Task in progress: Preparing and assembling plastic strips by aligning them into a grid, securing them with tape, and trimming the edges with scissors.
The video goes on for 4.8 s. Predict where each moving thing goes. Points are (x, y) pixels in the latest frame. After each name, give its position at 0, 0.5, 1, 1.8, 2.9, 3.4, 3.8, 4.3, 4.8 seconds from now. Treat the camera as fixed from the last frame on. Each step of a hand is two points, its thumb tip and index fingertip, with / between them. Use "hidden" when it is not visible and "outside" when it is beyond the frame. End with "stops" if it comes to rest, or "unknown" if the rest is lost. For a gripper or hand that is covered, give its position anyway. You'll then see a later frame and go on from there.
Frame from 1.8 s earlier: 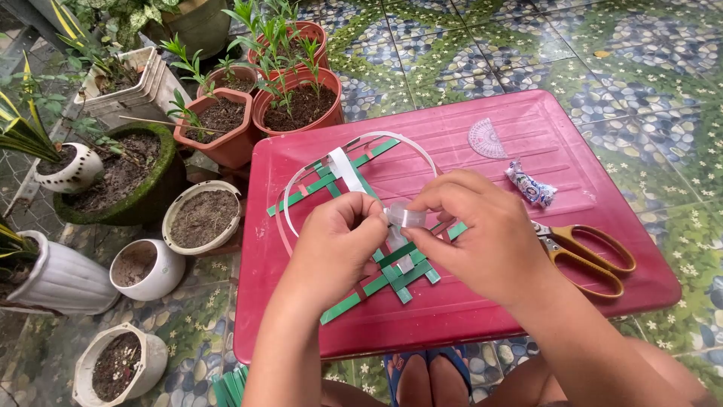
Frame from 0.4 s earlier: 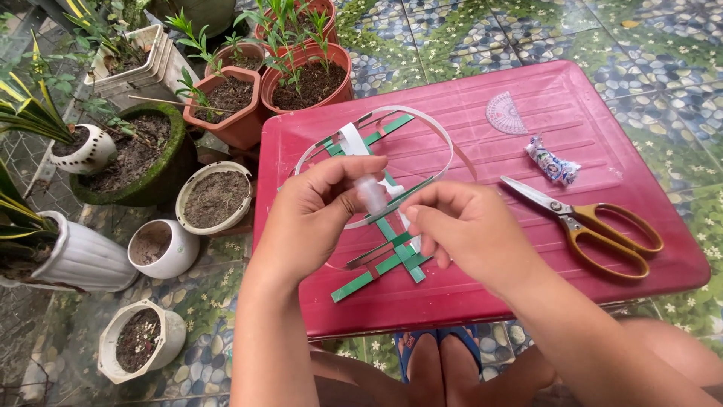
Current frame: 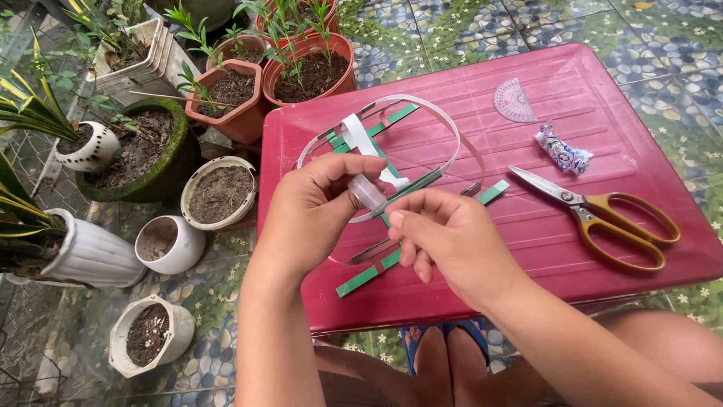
left hand: (360, 191)/(381, 167) (366, 195)/(388, 169) (357, 196)/(389, 179) (354, 192)/(385, 179) (346, 183)/(376, 171) (357, 186)/(376, 170) (362, 185)/(378, 171) (366, 189)/(381, 176) (372, 191)/(386, 178)
right hand: (392, 217)/(386, 219) (390, 215)/(388, 216) (388, 218)/(394, 232) (393, 223)/(394, 232) (391, 227)/(389, 226) (389, 226)/(387, 226) (389, 225)/(387, 227) (390, 225)/(390, 228) (392, 225)/(393, 224)

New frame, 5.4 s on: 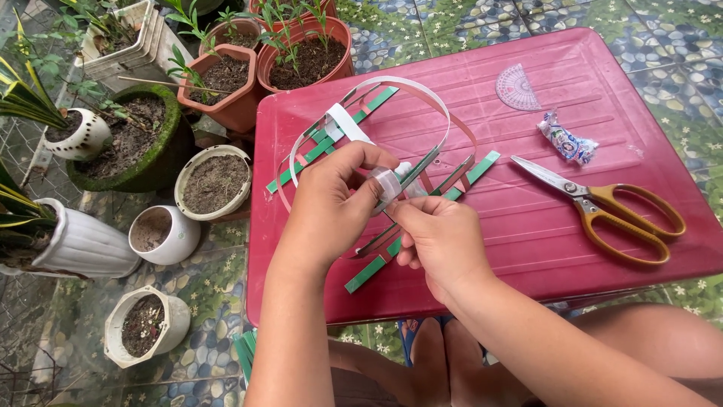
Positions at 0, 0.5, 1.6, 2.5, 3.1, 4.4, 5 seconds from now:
green and white plastic strip frame: (386, 181) (383, 180) (378, 179) (372, 177) (367, 180) stops
small roll of clear tape: (384, 183) (380, 179) (371, 176) (366, 172) (363, 173) (360, 181) (368, 191)
left hand: (377, 181)/(390, 168) (374, 175)/(386, 166) (365, 172)/(376, 159) (365, 171)/(375, 155) (360, 169)/(371, 158) (351, 181)/(360, 166) (376, 211)/(368, 187)
right hand: (390, 210)/(395, 213) (390, 208)/(395, 211) (394, 208)/(394, 208) (383, 199)/(397, 212) (384, 196)/(393, 207) (378, 209)/(377, 204) (386, 220)/(384, 204)

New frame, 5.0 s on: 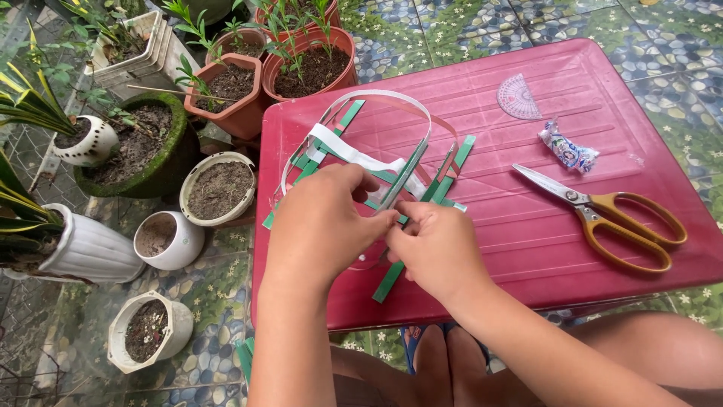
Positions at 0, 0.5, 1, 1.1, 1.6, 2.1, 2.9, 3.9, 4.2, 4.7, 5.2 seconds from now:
small roll of clear tape: (373, 198) hidden hidden hidden hidden hidden (392, 203) (395, 207) (394, 207) (396, 206) (387, 195)
left hand: (380, 217)/(373, 194) (379, 209)/(375, 200) (376, 206)/(376, 203) (376, 208)/(374, 197) (373, 208)/(373, 186) (374, 208)/(375, 194) (375, 197)/(378, 200) (371, 199)/(372, 206) (366, 197)/(373, 196) (369, 199)/(380, 189) (395, 213)/(386, 181)
right hand: (390, 226)/(388, 210) (396, 220)/(402, 201) (394, 223)/(396, 193) (394, 221)/(397, 194) (390, 219)/(393, 193) (388, 217)/(398, 197) (388, 219)/(398, 208) (397, 225)/(411, 215) (396, 221)/(411, 210) (394, 221)/(406, 205) (400, 187)/(402, 183)

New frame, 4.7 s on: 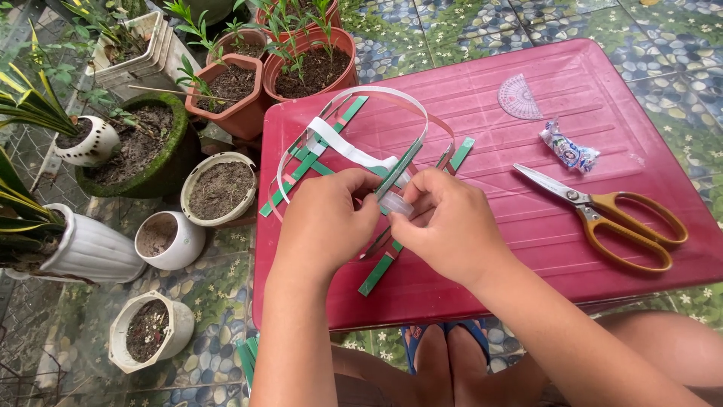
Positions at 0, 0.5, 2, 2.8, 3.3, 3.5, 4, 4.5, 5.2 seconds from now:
green and white plastic strip frame: (367, 184) (370, 185) (387, 191) (386, 192) (387, 191) (387, 190) (381, 185) (371, 194) (361, 194)
small roll of clear tape: (396, 205) (387, 194) (381, 185) (366, 173) (369, 166) (369, 165) (370, 167) (359, 171) (355, 171)
yellow-handled scissors: (596, 209) (596, 209) (596, 209) (596, 209) (596, 209) (596, 209) (596, 209) (594, 213) (578, 201)
left hand: (369, 198)/(380, 188) (395, 212)/(386, 180) (388, 198)/(389, 170) (367, 187)/(364, 155) (370, 181)/(363, 152) (371, 178)/(365, 152) (376, 180)/(374, 154) (370, 184)/(364, 158) (364, 181)/(361, 162)
right hand: (394, 220)/(406, 205) (400, 187)/(402, 183) (410, 179)/(418, 181) (409, 183)/(417, 186) (408, 182)/(418, 185) (409, 181)/(419, 184) (473, 159)/(472, 135) (605, 227)/(611, 216) (611, 231)/(605, 220)

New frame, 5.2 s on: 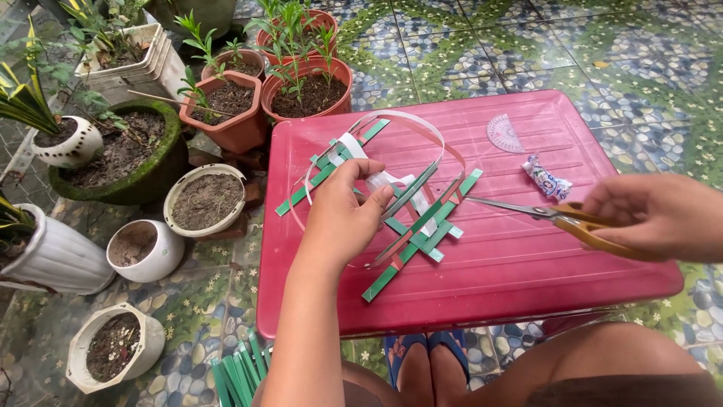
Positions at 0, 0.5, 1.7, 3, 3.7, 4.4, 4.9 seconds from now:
yellow-handled scissors: (563, 218) (497, 171) (544, 211) (569, 234) stops
left hand: (387, 190)/(381, 174) (390, 195)/(384, 175) (342, 189)/(356, 180) (383, 190)/(385, 200) (379, 202)/(389, 198) (384, 206)/(395, 205) (398, 205)/(400, 200)
right hand: (589, 245)/(583, 236) (513, 187)/(510, 174) (547, 229)/(567, 229) (558, 239)/(560, 220) (403, 214)/(411, 228) (402, 204)/(419, 222) (402, 205)/(415, 220)

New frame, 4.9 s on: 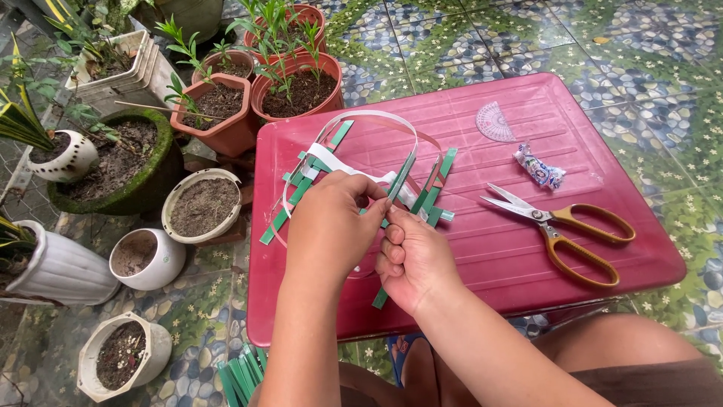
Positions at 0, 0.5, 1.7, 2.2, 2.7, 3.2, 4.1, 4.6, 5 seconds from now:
green and white plastic strip frame: (361, 199) (359, 201) (356, 207) (367, 205) (374, 207) (388, 208) (391, 199) (393, 204) (410, 204)
left hand: (380, 205)/(382, 200) (375, 205)/(378, 207) (388, 222)/(378, 228) (391, 209)/(385, 223) (384, 216)/(377, 229) (387, 225)/(376, 231) (347, 211)/(353, 204) (304, 159)/(320, 141) (445, 200)/(404, 189)
right hand: (386, 204)/(400, 219) (384, 203)/(394, 218) (419, 220)/(403, 221) (474, 187)/(454, 181) (488, 179)/(471, 171) (510, 171)/(492, 161) (529, 158)/(508, 147) (547, 150)/(527, 141) (542, 155)/(522, 146)

